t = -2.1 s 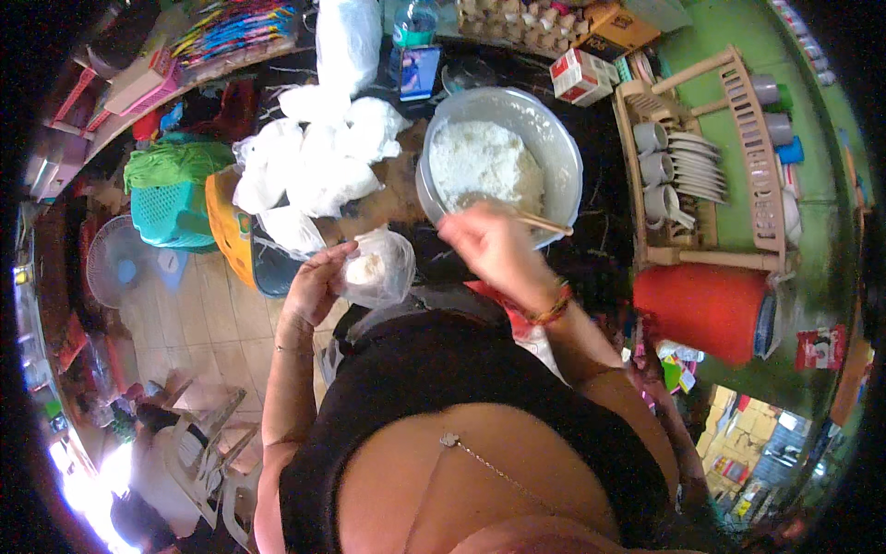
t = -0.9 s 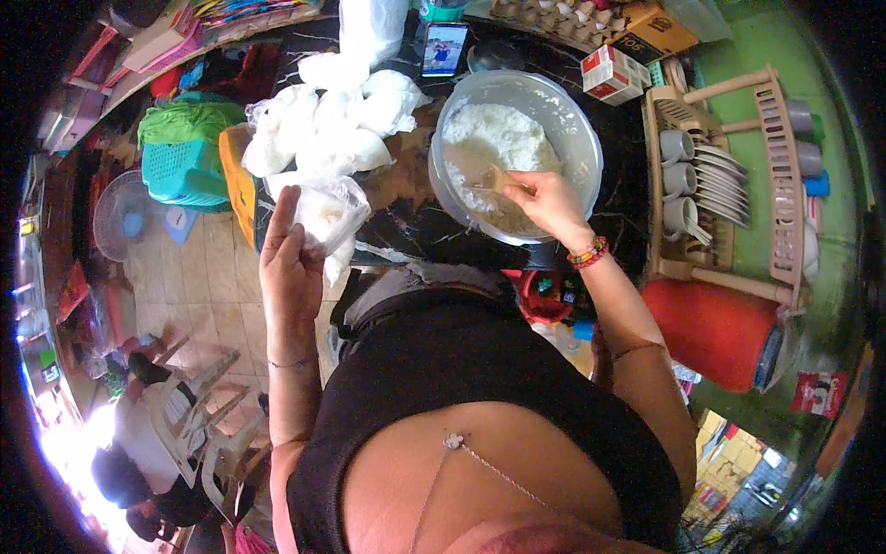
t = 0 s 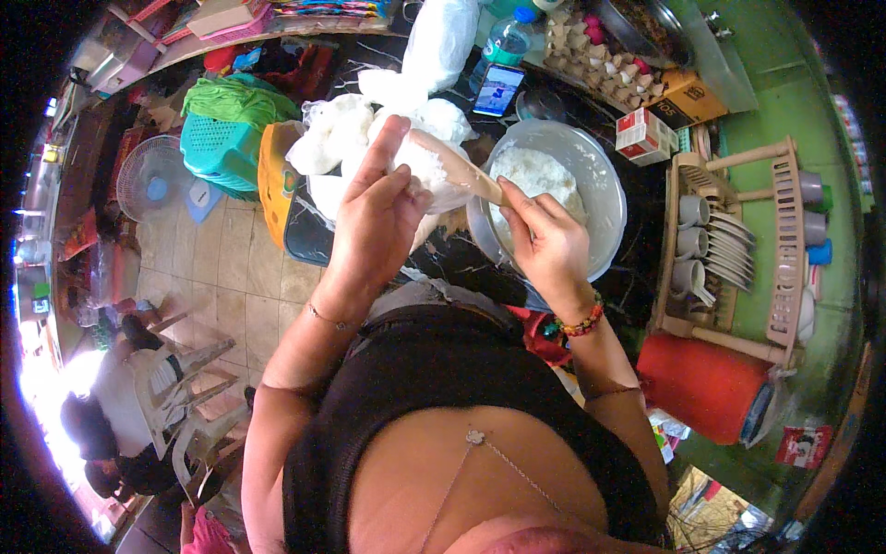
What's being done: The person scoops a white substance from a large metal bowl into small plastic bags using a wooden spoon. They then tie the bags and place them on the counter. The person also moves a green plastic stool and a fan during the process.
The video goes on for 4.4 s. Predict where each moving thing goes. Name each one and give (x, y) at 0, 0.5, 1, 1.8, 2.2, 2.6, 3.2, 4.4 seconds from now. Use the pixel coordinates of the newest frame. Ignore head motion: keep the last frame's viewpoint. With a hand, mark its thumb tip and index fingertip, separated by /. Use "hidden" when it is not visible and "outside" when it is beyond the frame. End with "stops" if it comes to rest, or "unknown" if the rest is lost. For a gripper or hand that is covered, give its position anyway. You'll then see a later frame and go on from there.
wooden spoon: (462, 170) (444, 181) (453, 163) (570, 232) stops
small clear plastic bag of white food: (426, 177) (415, 185) (404, 181) (388, 225) (401, 255) (363, 230) (354, 227) (446, 215)
left hand: (409, 174)/(403, 122) (403, 174)/(382, 129) (380, 182)/(366, 137) (341, 206)/(358, 171) (378, 241)/(397, 230) (383, 261)/(388, 240) (367, 233)/(367, 216) (398, 241)/(393, 216)
right hand: (513, 211)/(506, 181) (495, 221)/(489, 191) (497, 211)/(501, 180) (433, 223)/(432, 203) (402, 251)/(399, 242) (366, 242)/(361, 231) unknown

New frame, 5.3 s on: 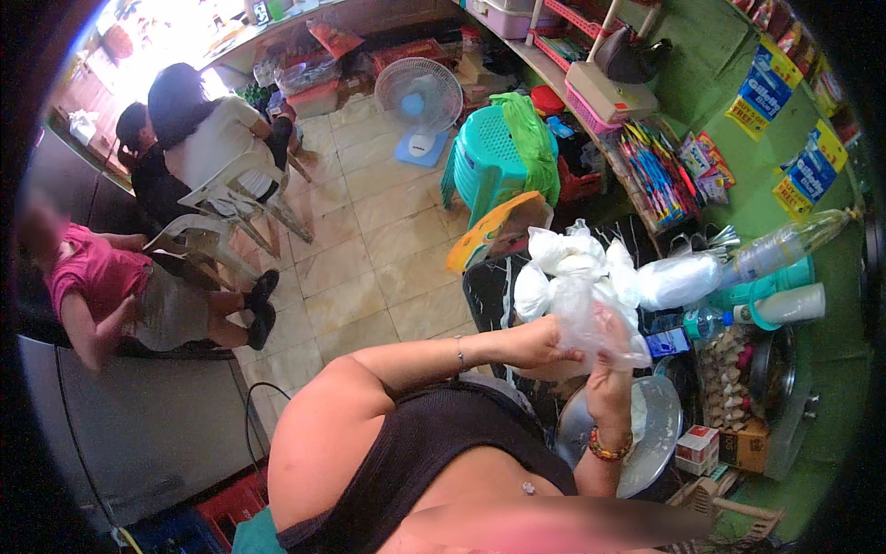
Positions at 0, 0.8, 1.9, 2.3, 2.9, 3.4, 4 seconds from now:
small clear plastic bag of white food: (595, 327) (611, 349) (542, 322) (554, 289) (579, 300) (647, 350) (690, 416)
left hand: (576, 366)/(587, 348) (587, 330)/(595, 297) (564, 303)/(562, 303) (578, 272)/(581, 270) (595, 289)/(599, 282) (646, 351)/(648, 339) (689, 430)/(697, 416)
right hand: (609, 347)/(607, 318) (662, 345)/(633, 362) (610, 308)/(603, 320) (568, 298)/(561, 303) (611, 301)/(606, 304) (652, 357)/(663, 344) (701, 416)/(710, 414)

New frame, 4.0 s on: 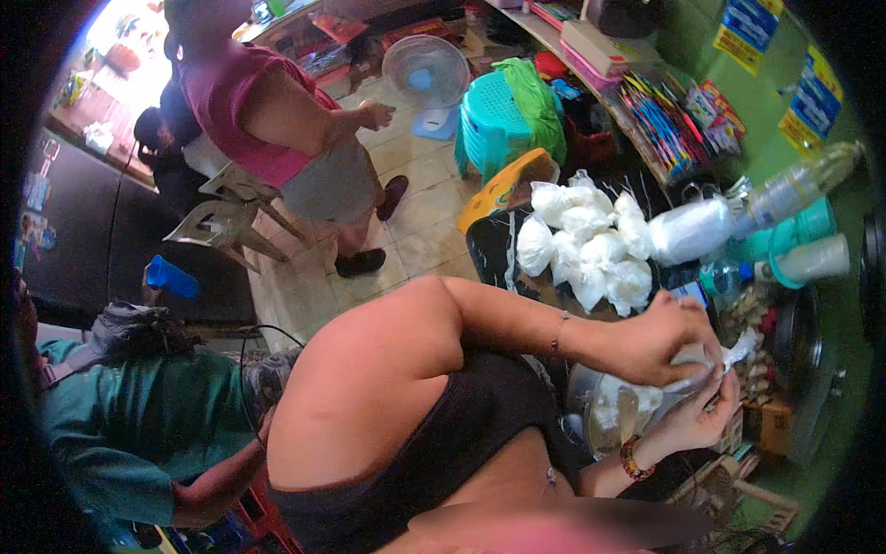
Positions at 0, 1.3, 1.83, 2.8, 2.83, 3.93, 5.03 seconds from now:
wooden spoon: (627, 413) (627, 413) (627, 413) (627, 413) (627, 413) (633, 410) (625, 385)
small clear plastic bag of white food: (699, 367) (710, 392) (687, 378) (638, 204) (637, 206) hidden hidden
left hand: (696, 381)/(706, 366) (694, 399)/(699, 383) (667, 390)/(682, 385) (616, 198)/(619, 195) (621, 199)/(624, 195) (600, 292)/(625, 274) (590, 367)/(633, 328)
right hand: (714, 369)/(724, 368) (709, 397)/(707, 393) (677, 386)/(684, 383) (529, 313)/(548, 297) (528, 315)/(545, 301) (621, 430)/(623, 431) (621, 398)/(619, 394)

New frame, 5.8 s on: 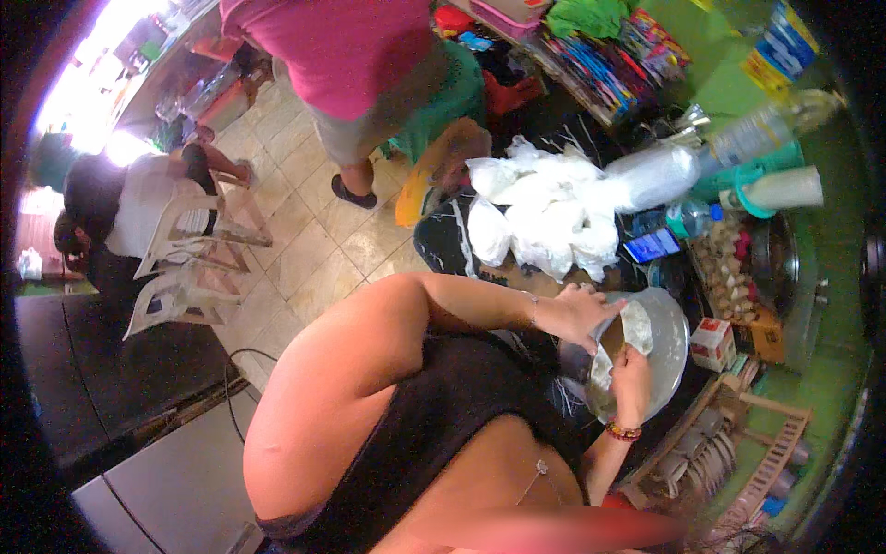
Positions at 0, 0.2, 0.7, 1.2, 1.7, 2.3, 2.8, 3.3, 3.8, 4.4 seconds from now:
wooden spoon: (613, 341) (613, 363) (608, 380) (574, 399) (507, 431) hidden hidden hidden hidden hidden
electric fan with blue base: hidden hidden hidden hidden hidden (218, 93) (218, 93) (218, 93) (218, 93) (274, 36)
left hand: (591, 351)/(624, 301) (573, 320)/(597, 299) (496, 222)/(493, 220) (403, 259)/(410, 257) (292, 304)/(293, 288) (164, 243)/(159, 239) (176, 249)/(174, 248) (185, 165)/(187, 166) (225, 76)/(227, 74) (285, 29)/(288, 34)
right hand: (624, 353)/(623, 352) (624, 377)/(627, 373) (622, 365)/(634, 358) (559, 307)/(565, 290) (345, 277)/(347, 259) (188, 149)/(192, 144) (192, 115)/(217, 90) (228, 141)/(246, 132) (234, 145)/(234, 158) (268, 120)/(277, 119)

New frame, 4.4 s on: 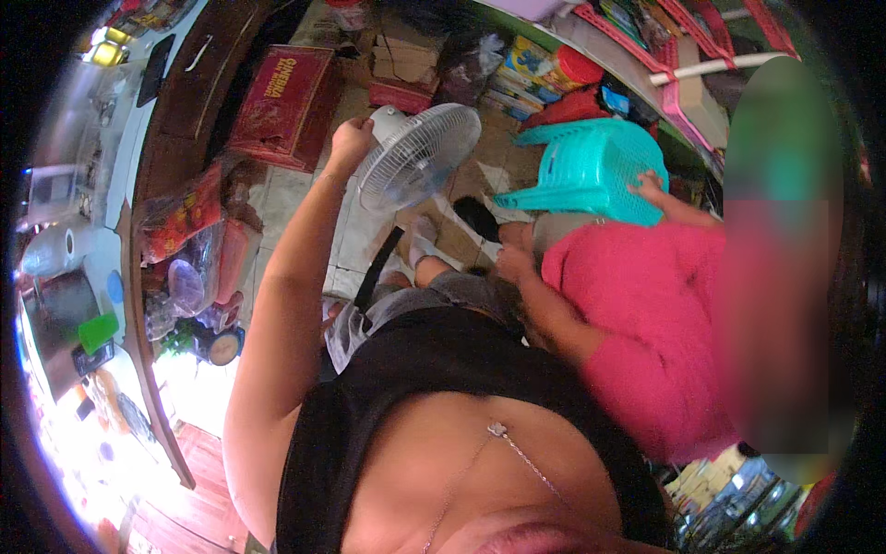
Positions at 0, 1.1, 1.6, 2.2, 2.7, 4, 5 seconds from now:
electric fan with blue base: (415, 157) (411, 158) (395, 146) (409, 160) (451, 174) (600, 193) (600, 193)
left hand: (371, 122)/(369, 125) (394, 133)/(382, 135) (360, 120)/(354, 131) (352, 120)/(349, 126) (434, 112)/(437, 107) (604, 163)/(601, 146) (595, 148)/(592, 139)
right hand: (494, 276)/(496, 265) (448, 365)/(448, 362) (448, 364)/(449, 360) (445, 345)/(445, 343) (497, 333)/(498, 331) (596, 240)/(575, 248) (576, 244)/(566, 226)

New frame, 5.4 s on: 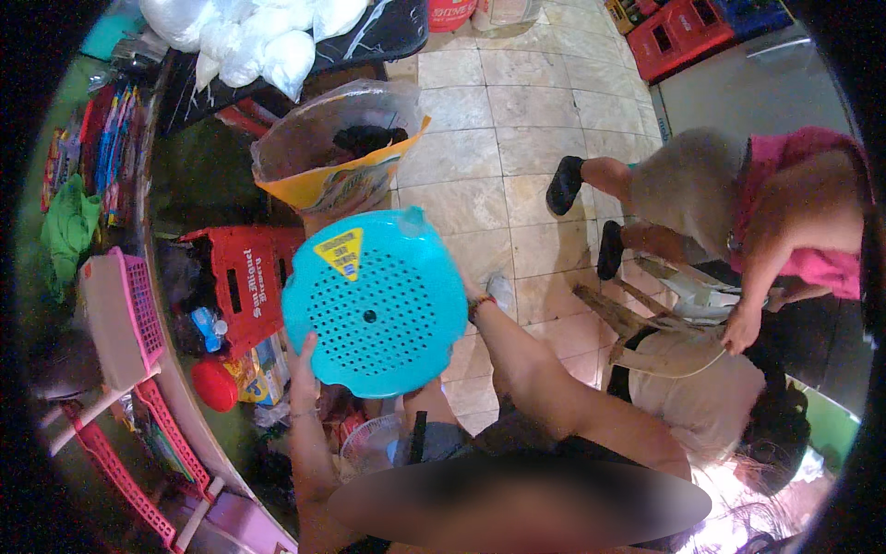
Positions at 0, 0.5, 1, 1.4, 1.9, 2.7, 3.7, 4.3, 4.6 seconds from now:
green plastic stool with yellow sticker: (374, 305) (526, 188) (525, 62) outside outside stops
left hand: (311, 335)/(293, 322) (469, 187)/(436, 176) (536, 108)/(493, 62) (490, 9)/outside (487, 2)/outside (340, 19)/(353, 37) outside outside outside
right hand: (452, 256)/(433, 262) (598, 183)/(585, 180) (557, 92)/(585, 95) (527, 11)/(555, 19) (525, 6)/(543, 15) unknown

